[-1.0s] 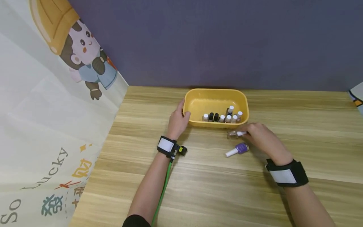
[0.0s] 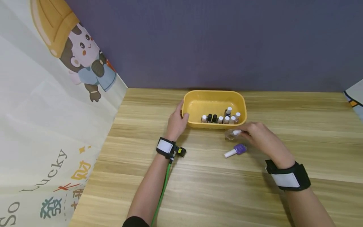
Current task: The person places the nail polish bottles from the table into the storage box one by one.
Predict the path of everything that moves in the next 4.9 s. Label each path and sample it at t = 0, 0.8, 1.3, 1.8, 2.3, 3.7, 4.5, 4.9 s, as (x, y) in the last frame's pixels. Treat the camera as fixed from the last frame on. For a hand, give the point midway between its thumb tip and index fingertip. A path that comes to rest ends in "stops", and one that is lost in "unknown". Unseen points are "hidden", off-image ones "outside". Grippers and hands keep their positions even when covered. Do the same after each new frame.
clear glitter nail polish bottle with white cap: (232, 134) (233, 131) (232, 130) (232, 128) (232, 125) (230, 116) (230, 111) (229, 111)
right hand: (241, 133) (240, 131) (240, 129) (241, 127) (240, 125) (239, 116) (238, 113) (237, 113)

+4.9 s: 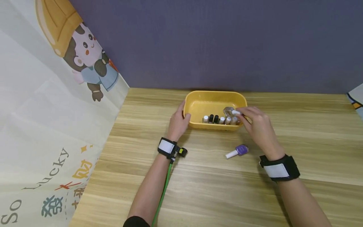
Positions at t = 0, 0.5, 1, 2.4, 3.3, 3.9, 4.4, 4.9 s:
clear glitter nail polish bottle with white cap: (231, 112) (229, 112) (230, 112) (228, 113) (226, 115) (215, 114) stops
right hand: (239, 113) (238, 113) (238, 113) (234, 115) (232, 116) (232, 117) (232, 117) (235, 119)

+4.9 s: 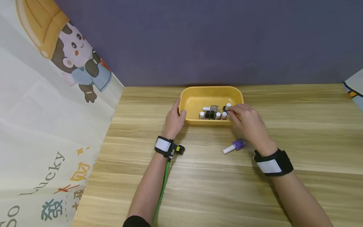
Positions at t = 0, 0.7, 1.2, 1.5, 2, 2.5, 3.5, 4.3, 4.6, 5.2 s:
purple nail polish bottle with white cap: (235, 146) (235, 146) (235, 146) (235, 146) (233, 147) (231, 148) (226, 146) (222, 128) (224, 122) (229, 109)
right hand: (231, 112) (232, 123) (231, 134) (230, 140) (231, 152) (231, 155) (229, 149) (224, 130) (226, 123) (232, 111)

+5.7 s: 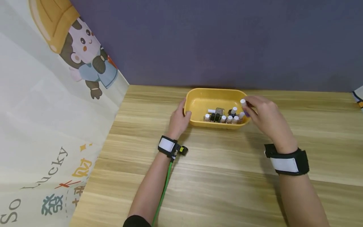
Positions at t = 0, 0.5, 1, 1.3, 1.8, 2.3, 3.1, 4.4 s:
right hand: (246, 106) (250, 100) (249, 97) (249, 97) (245, 102) (243, 103) (248, 101) (250, 107)

